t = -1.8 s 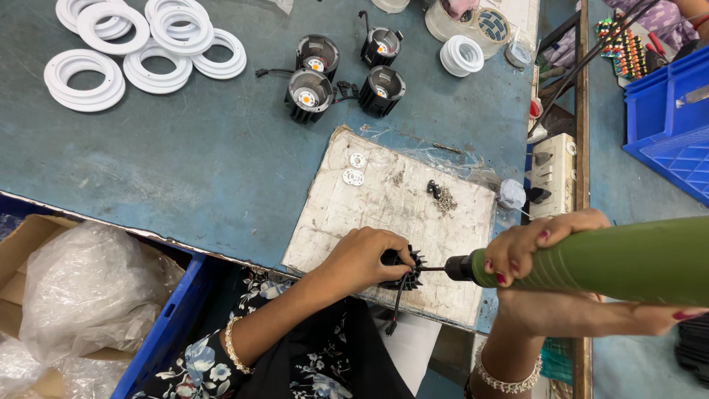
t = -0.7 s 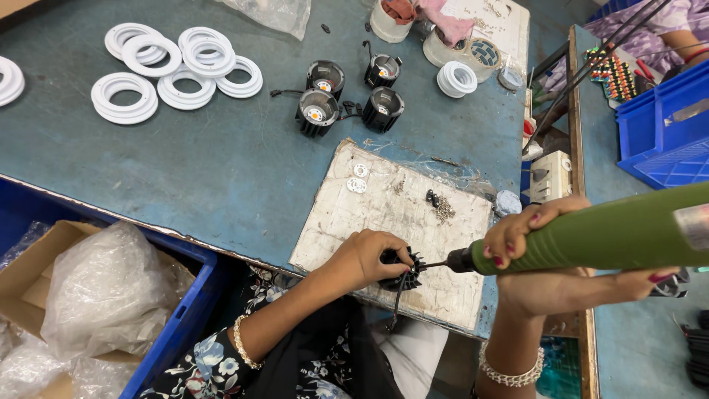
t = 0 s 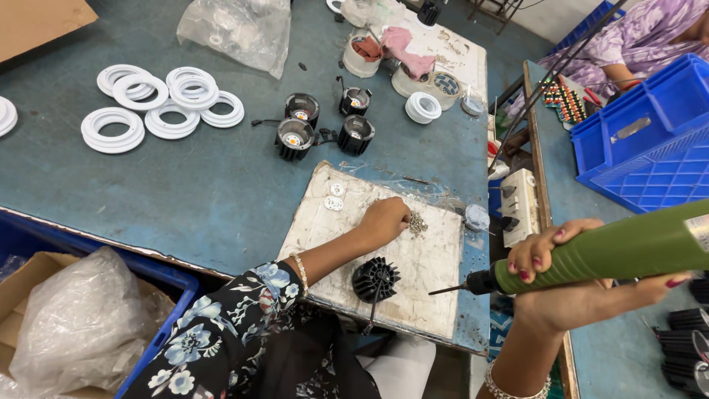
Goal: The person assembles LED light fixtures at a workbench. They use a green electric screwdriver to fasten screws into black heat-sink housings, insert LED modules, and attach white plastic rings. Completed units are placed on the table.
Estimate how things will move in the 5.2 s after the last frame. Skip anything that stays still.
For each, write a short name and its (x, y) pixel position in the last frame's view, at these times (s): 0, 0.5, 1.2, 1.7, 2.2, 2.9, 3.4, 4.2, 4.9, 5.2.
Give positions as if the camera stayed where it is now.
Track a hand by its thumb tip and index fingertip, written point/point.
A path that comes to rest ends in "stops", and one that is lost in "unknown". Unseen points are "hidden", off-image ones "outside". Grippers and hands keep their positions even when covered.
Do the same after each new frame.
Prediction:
green electric screwdriver: (604, 253) (598, 253) (594, 251) (607, 250) (600, 251) (590, 246) (571, 252) (536, 244) (506, 225) (506, 229)
small metal screw: hidden hidden (417, 215) (419, 246) (420, 255) (417, 258) (397, 267) hidden hidden hidden
left hand: (408, 225)/(406, 222) (411, 221)/(408, 217) (419, 219)/(419, 209) (415, 244)/(417, 225) (417, 257)/(420, 235) (410, 260)/(421, 239) (393, 271)/(395, 246) (353, 298)/(379, 248) (375, 305)/(380, 241) (377, 305)/(379, 241)
right hand: (677, 307)/(555, 257) (665, 307)/(555, 261) (668, 301)/(556, 257) (683, 316)/(581, 244) (666, 318)/(572, 243) (658, 312)/(565, 237) (645, 313)/(542, 252) (594, 298)/(501, 246) (537, 274)/(466, 227) (535, 275)/(465, 227)

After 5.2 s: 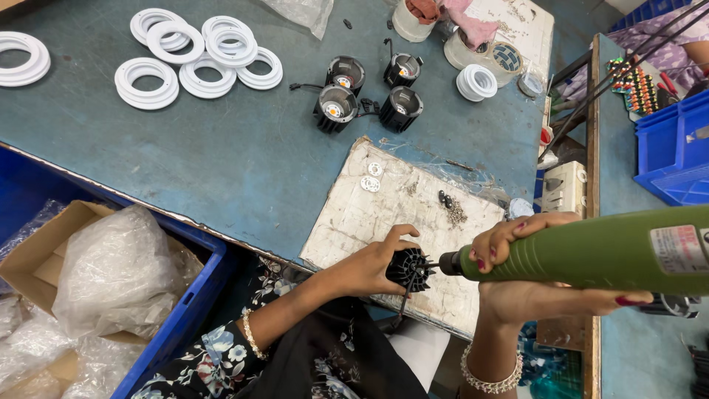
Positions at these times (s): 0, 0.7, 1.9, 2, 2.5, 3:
green electric screwdriver: (582, 250) (590, 247) (572, 241) (571, 240) (567, 237) (576, 242)
left hand: (406, 298)/(415, 232) (405, 297)/(413, 249) (405, 297)/(415, 260) (405, 298)/(414, 258) (407, 298)/(410, 248) (410, 297)/(409, 248)
right hand: (619, 314)/(525, 237) (647, 313)/(523, 241) (622, 305)/(516, 234) (616, 305)/(513, 232) (626, 305)/(509, 236) (635, 312)/(513, 239)

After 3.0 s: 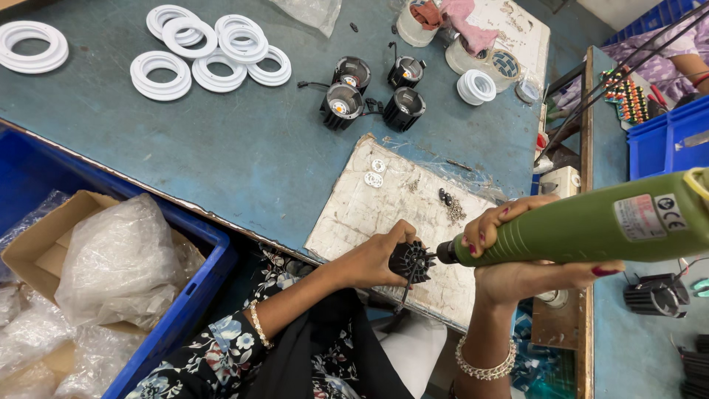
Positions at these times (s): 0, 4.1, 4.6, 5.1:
green electric screwdriver: (571, 227) (534, 319) (535, 318) (539, 315)
black finned heat-sink housing: (411, 262) (412, 251) (411, 249) (407, 246)
left hand: (411, 287)/(411, 239) (412, 266)/(412, 261) (411, 270)/(411, 264) (388, 254)/(408, 220)
right hand: (625, 289)/(512, 227) (577, 342)/(582, 345) (573, 338)/(579, 341) (573, 334)/(579, 338)

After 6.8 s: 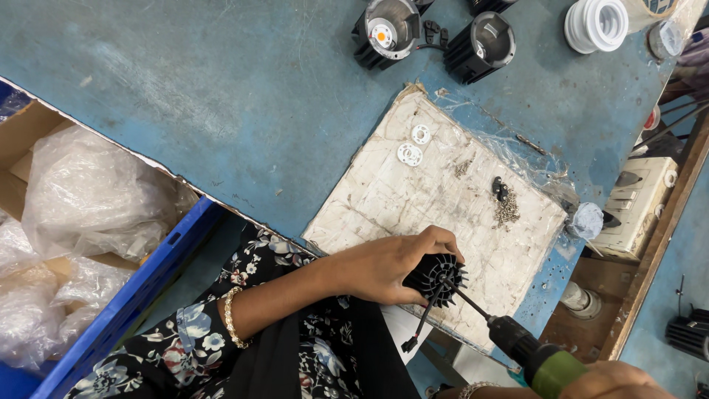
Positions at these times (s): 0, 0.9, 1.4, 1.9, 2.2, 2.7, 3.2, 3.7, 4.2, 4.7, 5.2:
green electric screwdriver: (559, 375) (553, 363) (610, 372) (604, 359) (601, 354) (582, 347) (577, 343) (594, 356) (581, 349) (574, 333) outside
black finned heat-sink housing: (435, 278) (434, 277) (434, 273) (433, 273) (433, 271) (432, 273) (434, 272) (435, 276) (436, 274) (434, 276) (453, 259)
left hand: (422, 308)/(449, 248) (421, 305)/(443, 248) (421, 305)/(445, 246) (421, 304)/(444, 244) (421, 304)/(446, 241) (417, 303)/(446, 242) (425, 308)/(445, 246) (425, 311)/(459, 245) (425, 312)/(458, 245) (425, 307)/(453, 241) (437, 291)/(473, 238)
right hand: outside (646, 396)/outside outside outside outside (676, 360)/(623, 360) (682, 369)/(661, 355) (705, 362)/(655, 375) (692, 351)/(636, 370) (676, 352)/(655, 336) outside

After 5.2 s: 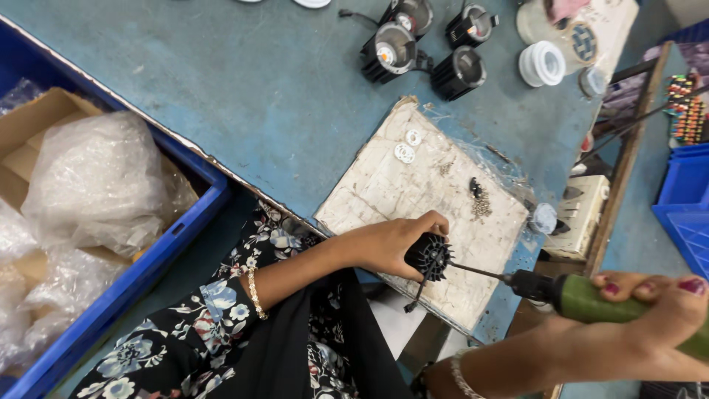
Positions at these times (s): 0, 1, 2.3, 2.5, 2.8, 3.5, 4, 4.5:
green electric screwdriver: (604, 304) outside stops
black finned heat-sink housing: (429, 256) (426, 235) (438, 87) (442, 87) (454, 84) stops
black finned heat-sink housing: (459, 72) (459, 72) (479, 96) (488, 95) stops
small black plastic clips: (424, 61) (424, 61) hidden hidden hidden (396, 79) (408, 99) (412, 98)
left hand: (418, 283)/(442, 232) (432, 202)/(430, 219) (406, 81)/(390, 21) (401, 85)/(399, 26) (393, 75)/(390, 39) (384, 57)/(374, 19) stops
right hand: (689, 285)/(687, 296) (411, 280)/(469, 252) (447, 105)/(498, 83) (426, 114)/(457, 81) (456, 107)/(461, 90) (386, 81)/(387, 74) (394, 105)/(403, 98) (403, 99)/(412, 91)

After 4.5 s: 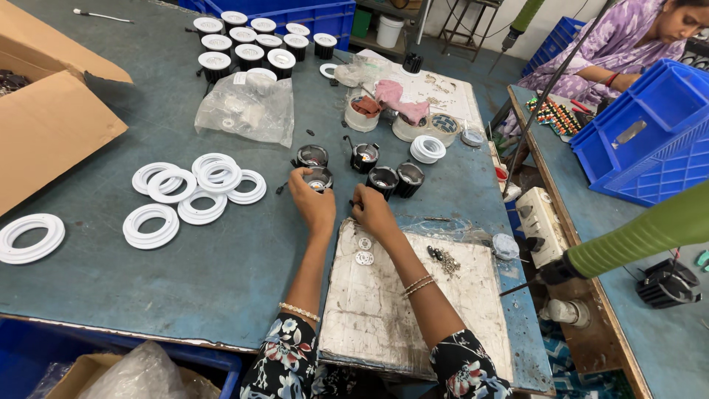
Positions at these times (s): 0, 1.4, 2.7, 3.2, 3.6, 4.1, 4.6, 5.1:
black housing with loose LED module: outside outside outside outside outside outside (499, 367) (471, 358)
left hand: (329, 187)/(309, 170) (324, 189)/(304, 169) (301, 178)/(288, 178) unknown
right hand: (354, 205)/(357, 198) (358, 204)/(361, 202) (583, 351)/(579, 343) outside outside outside (512, 384)/(499, 357) outside

